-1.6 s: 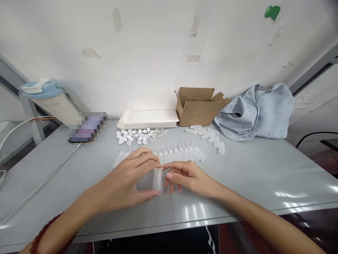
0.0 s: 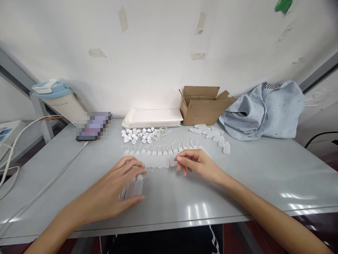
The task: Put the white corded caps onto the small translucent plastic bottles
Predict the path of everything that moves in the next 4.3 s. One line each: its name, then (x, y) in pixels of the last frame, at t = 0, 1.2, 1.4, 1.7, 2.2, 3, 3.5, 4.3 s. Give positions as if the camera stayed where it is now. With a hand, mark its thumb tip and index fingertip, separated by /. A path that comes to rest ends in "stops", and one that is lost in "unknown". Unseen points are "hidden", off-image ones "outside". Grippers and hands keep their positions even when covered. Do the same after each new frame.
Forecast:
small translucent plastic bottle: hidden hidden (196, 131) (187, 136) (173, 156) (173, 159) (176, 160) (179, 164)
white corded cap: hidden (149, 130) (145, 134) (156, 144) (166, 153) (168, 155) (172, 153) (176, 153)
left hand: (141, 192)/(148, 175) (150, 131)/(149, 131) (147, 135)/(146, 134) (158, 144)/(156, 142) (167, 155)/(166, 153) (167, 156)/(170, 155) (170, 158)/(174, 159) (176, 164)/(175, 154)
right hand: (178, 157)/(176, 164) (197, 136)/(193, 139) (198, 135)/(194, 138) (191, 142)/(187, 143) (179, 162)/(176, 165) (179, 163)/(177, 168) (178, 166)/(172, 151) (182, 162)/(174, 154)

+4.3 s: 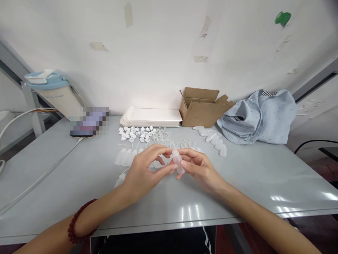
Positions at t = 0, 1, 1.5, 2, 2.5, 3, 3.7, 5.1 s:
small translucent plastic bottle: (178, 164) (173, 173) (145, 199) (142, 190) stops
small translucent plastic bottle: hidden hidden hidden hidden hidden hidden (197, 128) (171, 155)
white corded cap: (175, 154) (173, 161) (147, 184) (145, 181) (144, 177) (144, 177) (144, 177) hidden
white corded cap: hidden hidden hidden hidden hidden hidden (145, 135) (166, 149)
left hand: (175, 164)/(174, 154) (170, 177)/(178, 163) (141, 205)/(151, 191) (139, 194)/(148, 186) (144, 180)/(149, 168) (157, 138)/(159, 142) (146, 136)/(145, 137) (166, 149)/(168, 149)
right hand: (181, 163)/(173, 154) (176, 167)/(163, 160) (170, 178)/(162, 176) (171, 175)/(164, 175) (182, 152)/(177, 152) (212, 130)/(204, 128) (203, 133)/(197, 128) (176, 161)/(167, 151)

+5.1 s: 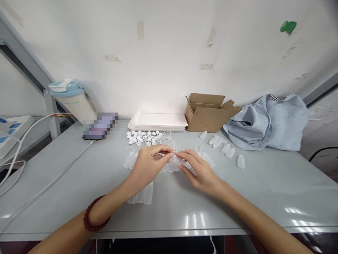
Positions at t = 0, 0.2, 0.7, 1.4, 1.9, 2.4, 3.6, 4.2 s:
small translucent plastic bottle: (178, 159) (179, 158) (180, 158) (180, 161) (181, 160) (182, 162) (184, 165) (176, 188)
white corded cap: (173, 154) (175, 153) (177, 152) (179, 153) (178, 154) (178, 158) (184, 155) (179, 174)
left hand: (173, 153)/(175, 153) (174, 156)/(178, 155) (172, 157)/(179, 154) (173, 162)/(182, 156) (177, 158)/(178, 159) (179, 160)/(182, 167) (182, 172)/(187, 159) (174, 198)/(185, 181)
right hand: (182, 166)/(175, 155) (183, 164)/(177, 152) (184, 164)/(178, 150) (183, 163)/(177, 151) (182, 165)/(180, 155) (183, 167)/(179, 156) (183, 163)/(177, 153) (181, 173)/(185, 187)

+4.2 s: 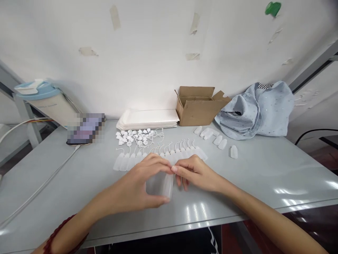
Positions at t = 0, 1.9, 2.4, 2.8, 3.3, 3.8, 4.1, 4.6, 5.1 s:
small translucent plastic bottle: (168, 186) (149, 192) stops
small translucent plastic bottle: (233, 152) (233, 152) (233, 152) (233, 152) (233, 152) (231, 143) (198, 138) (172, 161) (171, 166)
white corded cap: (171, 171) (150, 180) stops
white corded cap: hidden hidden hidden hidden hidden (136, 136) (133, 137) (157, 151) (166, 162)
right hand: (172, 170)/(177, 183) (174, 217)/(172, 220) (174, 212)/(173, 217) (196, 151)/(195, 157) (230, 145)/(239, 149) (227, 138)/(232, 136) (195, 140)/(193, 131) (176, 166)/(167, 156) (173, 172)/(166, 164)

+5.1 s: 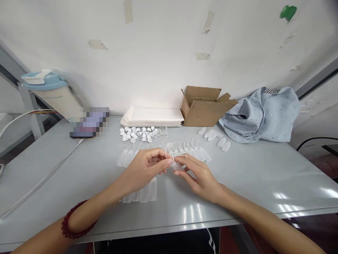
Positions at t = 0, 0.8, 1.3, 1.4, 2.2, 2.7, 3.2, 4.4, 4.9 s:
small translucent plastic bottle: (177, 165) (178, 167) (173, 170) (172, 173) (180, 166) (178, 169) (178, 168) (161, 192) (158, 192)
white corded cap: (172, 161) (173, 165) (169, 170) (168, 173) (175, 163) (174, 161) (175, 158) hidden hidden
left hand: (173, 160)/(172, 165) (177, 164)/(175, 166) (167, 149)/(169, 154) (163, 144)/(166, 147) (177, 162)/(178, 167) (172, 160)/(175, 168) (177, 175)/(180, 162) (158, 198)/(163, 191) (157, 195)/(163, 188)
right hand: (178, 172)/(171, 163) (180, 172)/(171, 164) (179, 175)/(167, 170) (179, 174)/(166, 173) (177, 172)/(176, 162) (180, 171)/(173, 158) (177, 165)/(175, 160) (174, 188)/(166, 185) (175, 186)/(168, 183)

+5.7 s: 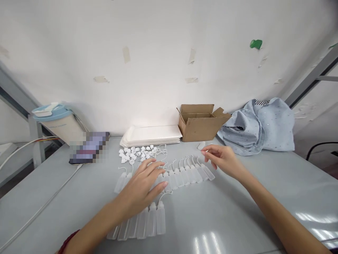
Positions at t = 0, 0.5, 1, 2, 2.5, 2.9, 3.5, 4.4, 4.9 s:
small translucent plastic bottle: hidden hidden (229, 159) (184, 184) (178, 196) (178, 196) (177, 198) (179, 209) (175, 232)
white corded cap: hidden hidden (155, 158) (166, 180) (173, 188) (174, 190) (175, 188) (178, 192) (174, 208)
left hand: (163, 182)/(167, 176) (168, 183)/(172, 171) (154, 163)/(156, 161) (165, 180)/(164, 180) (170, 188)/(173, 189) (175, 193)/(174, 185) (174, 193)/(170, 182) (182, 222)/(183, 202) (179, 244)/(177, 224)
right hand: (202, 152)/(201, 156) (214, 143)/(213, 146) (238, 157)/(227, 156) (190, 184)/(190, 178) (181, 199)/(173, 183) (179, 202)/(174, 192) (177, 202)/(175, 188) (179, 206)/(179, 195) (194, 186)/(198, 189)

